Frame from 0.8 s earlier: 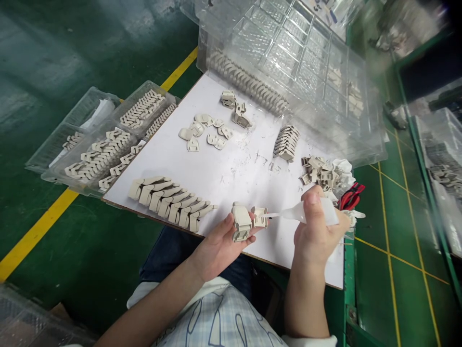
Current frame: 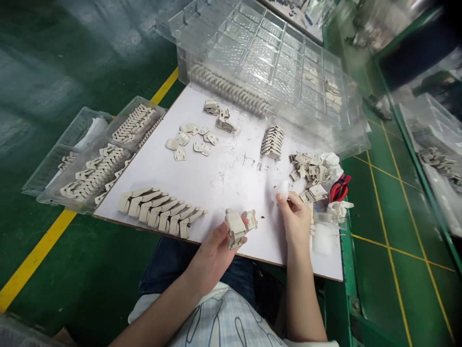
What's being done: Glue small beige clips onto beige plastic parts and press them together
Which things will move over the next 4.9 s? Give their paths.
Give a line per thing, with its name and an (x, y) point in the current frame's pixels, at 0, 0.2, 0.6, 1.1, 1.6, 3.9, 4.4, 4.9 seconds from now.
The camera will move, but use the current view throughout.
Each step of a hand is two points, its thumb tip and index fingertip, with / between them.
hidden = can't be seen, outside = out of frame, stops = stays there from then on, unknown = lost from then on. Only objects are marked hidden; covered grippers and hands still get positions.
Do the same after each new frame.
beige plastic part: (235, 228) (247, 239) (251, 230) (253, 227) (253, 226) hidden hidden (239, 221)
small beige clip: (251, 220) (264, 230) (269, 227) (268, 223) (268, 222) hidden hidden (296, 233)
thin metal pick: hidden hidden hidden (300, 231) (278, 228) hidden hidden hidden
left hand: (227, 216)/(244, 219) (240, 224)/(254, 228) (244, 217)/(256, 217) stops
right hand: (278, 193)/(275, 194) (271, 200)/(274, 200) (357, 209)/(356, 217) (340, 214)/(328, 222) (315, 216)/(305, 227) unknown

